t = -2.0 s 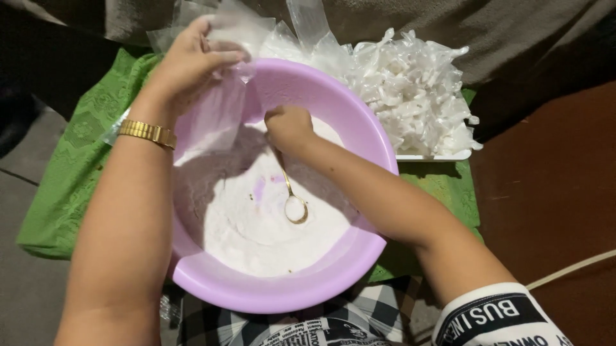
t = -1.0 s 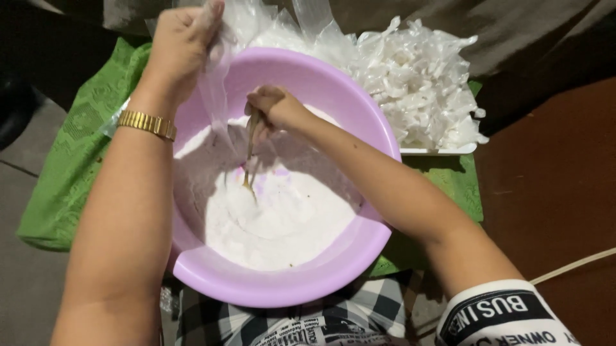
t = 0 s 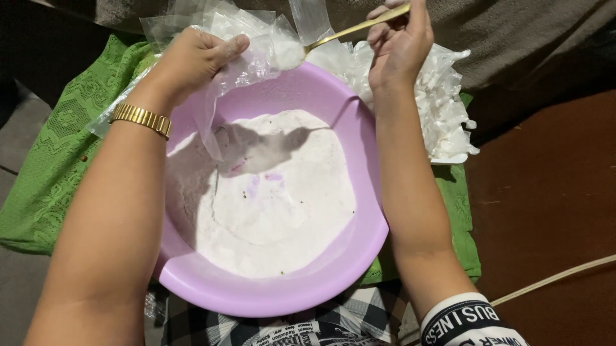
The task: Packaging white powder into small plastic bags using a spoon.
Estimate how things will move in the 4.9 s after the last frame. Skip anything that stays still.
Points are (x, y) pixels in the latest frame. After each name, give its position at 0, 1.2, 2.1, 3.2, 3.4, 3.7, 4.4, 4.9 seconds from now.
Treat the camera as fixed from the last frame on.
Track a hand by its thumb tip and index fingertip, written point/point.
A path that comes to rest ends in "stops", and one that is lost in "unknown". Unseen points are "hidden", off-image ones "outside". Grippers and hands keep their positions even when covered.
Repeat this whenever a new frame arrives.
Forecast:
gold metal spoon: (342, 34) (274, 183) stops
small clear plastic bag: (226, 82) (238, 67) (260, 78) (278, 77) (270, 56) (257, 47) (268, 38) (268, 40)
left hand: (250, 39)/(212, 72) (257, 43)/(236, 32) (263, 92)/(253, 83) (270, 93)/(274, 88) (271, 44)/(265, 33) (262, 40)/(258, 41) (266, 46)/(255, 18) (266, 38)/(262, 17)
right hand: outside/(392, 4) (248, 85)/(251, 74) (286, 78)/(283, 77) (296, 51)/(288, 50) (283, 46)/(277, 46) (245, 53)/(273, 50) (273, 45)/(281, 52) (278, 40)/(278, 47)

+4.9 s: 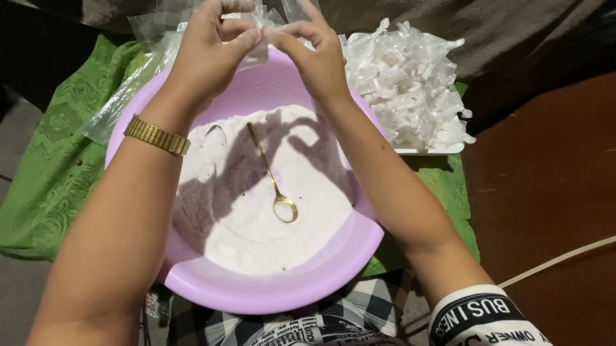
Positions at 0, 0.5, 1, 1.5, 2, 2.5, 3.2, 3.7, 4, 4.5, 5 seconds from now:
gold metal spoon: (271, 178) (271, 178) (271, 178) (271, 178) (271, 178) (271, 178) (270, 177) (271, 170) (266, 137) (259, 181) (325, 33)
small clear plastic bag: (260, 34) (259, 35) (361, 11) hidden hidden hidden hidden hidden hidden hidden hidden
small clear plastic bag: (300, 4) (300, 4) (300, 4) (300, 4) (301, 14) (229, 64) (209, 81) (210, 92) (196, 95) (208, 81) (200, 83)
left hand: (258, 32)/(252, 10) (272, 58)/(241, 3) (276, 44)/outside outside (263, 47)/(263, 39) outside/(251, 44) outside/(213, 36) (213, 6)/(225, 29) (222, 8)/(207, 36) (228, 14)/(204, 66) (250, 51)/(210, 71)
right hand: (270, 34)/(270, 41) (266, 34)/(269, 37) outside (339, 9)/outside outside (250, 51)/(238, 45) (240, 140)/(268, 133) (249, 129)/(255, 140) (247, 89)/(243, 93) (239, 129)/(232, 116) outside/(359, 5)

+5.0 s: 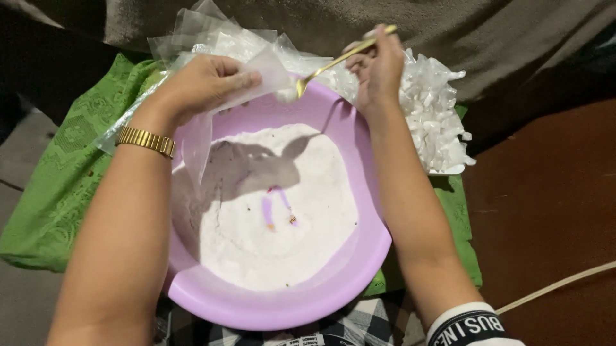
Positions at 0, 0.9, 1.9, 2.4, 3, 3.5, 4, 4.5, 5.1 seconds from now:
gold metal spoon: (334, 62) (348, 51) (337, 57) (324, 98) (272, 197) stops
small clear plastic bag: (217, 106) (227, 109) (224, 113) (238, 96) (266, 82) (255, 106) (270, 88) (245, 68) (271, 61)
left hand: (263, 77)/(225, 94) (260, 68)/(249, 119) (261, 71)/(239, 117) (251, 62)/(240, 59) (282, 121)/(292, 110) (273, 108)/(257, 120) (266, 65)/(262, 70) (253, 64)/(256, 58) (263, 69)/(257, 47)
right hand: (378, 29)/(366, 37) (412, 13)/(400, 25) (385, 16)/(380, 20) (361, 41)/(356, 30) (285, 51)/(269, 48) (271, 99)/(276, 100) (257, 118)/(246, 111) (246, 77)/(247, 65) (270, 69)/(305, 16)

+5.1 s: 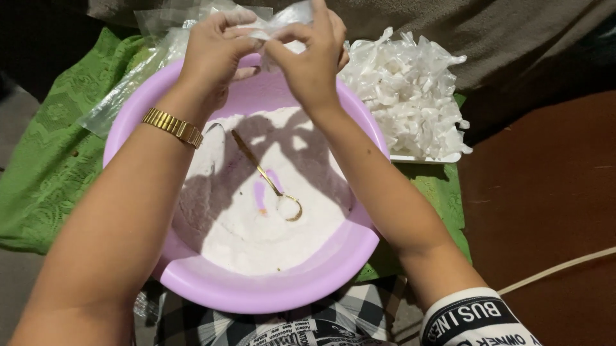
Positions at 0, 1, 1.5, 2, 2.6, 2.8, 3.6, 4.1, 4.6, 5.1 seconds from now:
small clear plastic bag: (269, 34) (266, 34) (457, 20) hidden hidden hidden hidden hidden hidden hidden
small clear plastic bag: hidden hidden hidden hidden (261, 18) (258, 16) (234, 44) (219, 62) (281, 34) (233, 88)
left hand: (259, 46)/(253, 21) (274, 55)/(249, 7) (264, 32)/(247, 3) (228, 87)/(213, 71) (241, 19)/(252, 43) outside/(271, 55) unknown
right hand: (268, 45)/outside (281, 31)/(279, 29) (481, 11)/(480, 8) unknown

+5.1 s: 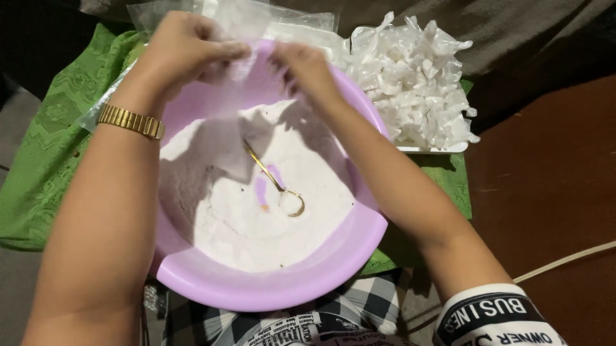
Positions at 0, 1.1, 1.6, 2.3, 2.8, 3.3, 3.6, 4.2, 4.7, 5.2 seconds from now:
gold metal spoon: (272, 179) (264, 92) (269, 89) (337, 21) outside (285, 147) (280, 166) stops
small clear plastic bag: (229, 82) (217, 72) (200, 69) (212, 79) (216, 77) (202, 58) (231, 55) (284, 40) (240, 43) (254, 38)
left hand: (251, 52)/(226, 57) (229, 30)/(223, 24) (223, 6)/(209, 35) (241, 30)/(222, 60) (242, 41)/(243, 30) (190, 2)/outside (245, 25)/(230, 3) (278, 65)/(263, 81) (252, 22)/(249, 23) (257, 37)/(257, 30)
right hand: (274, 56)/(275, 67) (288, 40)/(280, 61) (299, 41)/(294, 49) outside outside (285, 81)/(285, 78) (251, 45)/(254, 34) (313, 28)/outside (248, 76)/(236, 83) (257, 45)/(257, 37)

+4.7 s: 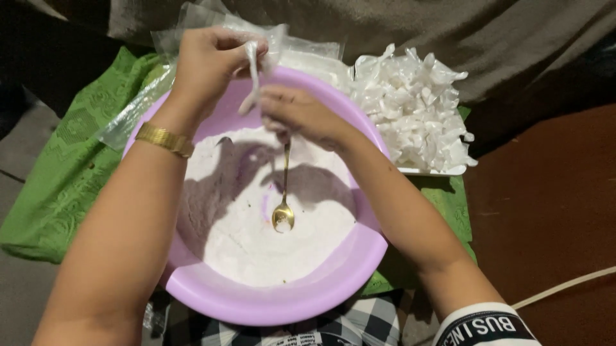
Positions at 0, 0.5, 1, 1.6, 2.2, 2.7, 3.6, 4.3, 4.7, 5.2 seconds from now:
gold metal spoon: (286, 185) (286, 185) (286, 185) (286, 185) (286, 185) (286, 185) (286, 185) (286, 185) (284, 187) (269, 142)
small clear plastic bag: (255, 69) (267, 66) (274, 60) (280, 51) (285, 47) (450, 59) hidden hidden hidden hidden
small clear plastic bag: hidden hidden hidden hidden hidden hidden (279, 16) (222, 89) (221, 95) (220, 99)
left hand: (267, 52)/(264, 52) (270, 65)/(270, 59) (279, 64)/(278, 63) (279, 58)/(277, 64) (297, 83)/(294, 79) (247, 32)/outside (252, 32)/(228, 12) (222, 27)/(217, 19) (239, 22)/(229, 47) (220, 6)/(214, 34)
right hand: (260, 99)/(249, 105) (271, 71)/(270, 64) (281, 61)/(282, 66) (289, 60)/(291, 66) (313, 45)/(312, 51) (473, 59)/(470, 64) (326, 4)/(325, 6) (266, 130)/(278, 132) (297, 134)/(283, 139) (267, 84)/(270, 80)

